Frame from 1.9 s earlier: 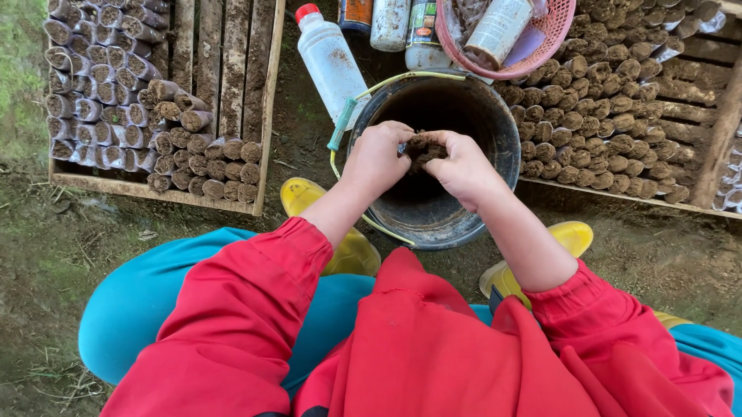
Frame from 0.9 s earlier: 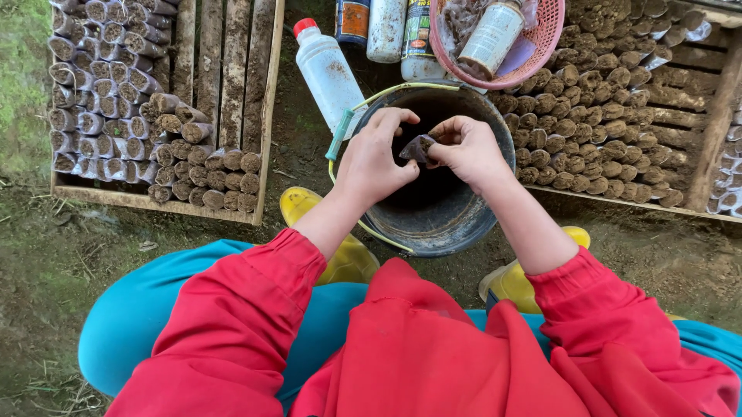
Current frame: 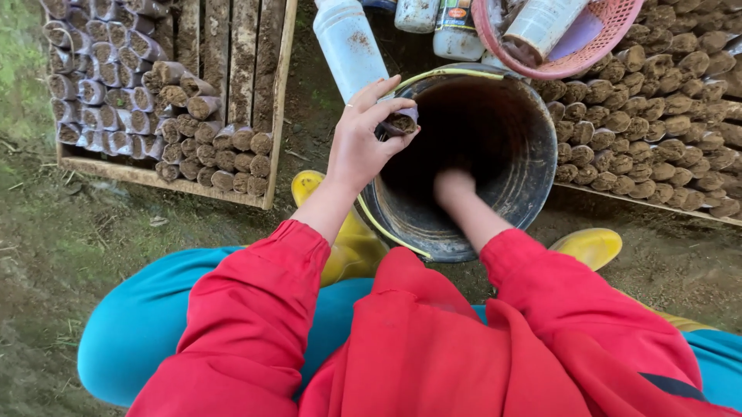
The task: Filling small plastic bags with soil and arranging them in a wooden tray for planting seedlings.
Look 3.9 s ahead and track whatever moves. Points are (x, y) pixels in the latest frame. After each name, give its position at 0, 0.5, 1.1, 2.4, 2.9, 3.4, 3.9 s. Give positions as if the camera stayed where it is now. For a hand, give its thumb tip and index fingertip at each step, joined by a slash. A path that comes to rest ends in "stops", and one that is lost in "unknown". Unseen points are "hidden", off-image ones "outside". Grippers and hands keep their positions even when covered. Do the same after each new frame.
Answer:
small plastic soil bag: (400, 122) (404, 120) (428, 138) (444, 143) stops
left hand: (412, 135)/(411, 106) (425, 127)/(415, 101) (423, 150)/(439, 116) (451, 163)/(459, 131) (452, 167)/(458, 140) (452, 167)/(458, 135) (460, 166)/(465, 132)
right hand: (444, 176)/(450, 164) (384, 181)/(389, 178) (397, 165)/(395, 139) (478, 156)/(470, 128) (479, 153)/(463, 124) (483, 157)/(462, 126) (493, 161)/(468, 155)

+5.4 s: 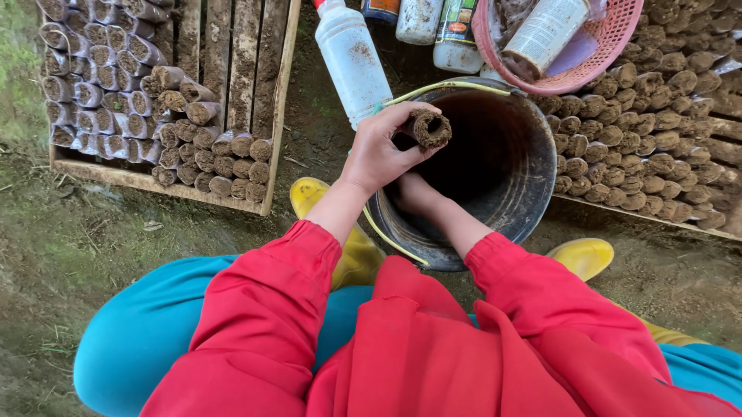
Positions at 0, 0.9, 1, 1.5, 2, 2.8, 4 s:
small plastic soil bag: (429, 130) (449, 158) (451, 161) (452, 161) (437, 161) (448, 147) (456, 156)
left hand: (440, 144)/(436, 106) (460, 175)/(465, 144) (459, 182)/(464, 147) (456, 181)/(461, 142) (460, 180)/(455, 118) (460, 166)/(459, 126) (468, 178)/(470, 141)
right hand: (386, 196)/(383, 183) (483, 172)/(480, 145) (479, 170)/(476, 144) (484, 186)/(462, 145) (466, 187)/(443, 144) (433, 204)/(440, 203) (502, 175)/(495, 140)

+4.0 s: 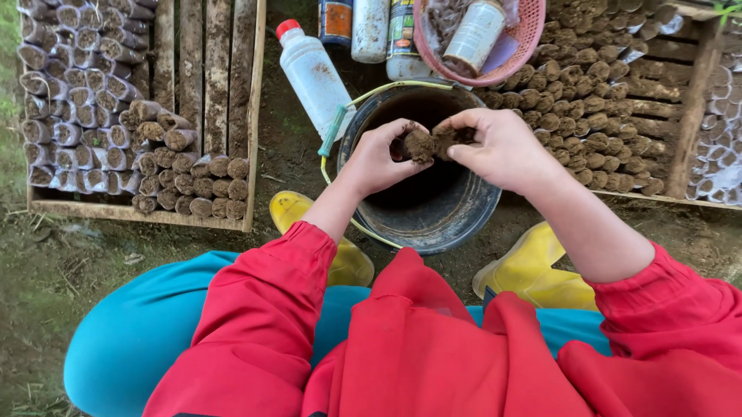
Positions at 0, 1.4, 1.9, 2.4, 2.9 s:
small plastic soil bag: (415, 146) (487, 152) (644, 163) (593, 162) (654, 116)
left hand: (429, 164)/(426, 131) (381, 162)/(386, 165) (347, 184)/(372, 163) (349, 188)/(357, 176) (374, 113)/(357, 123)
right hand: (455, 153)/(445, 125) (505, 166)/(499, 166) (647, 179)/(649, 160) (603, 183)/(596, 159) (674, 100)/(666, 134)

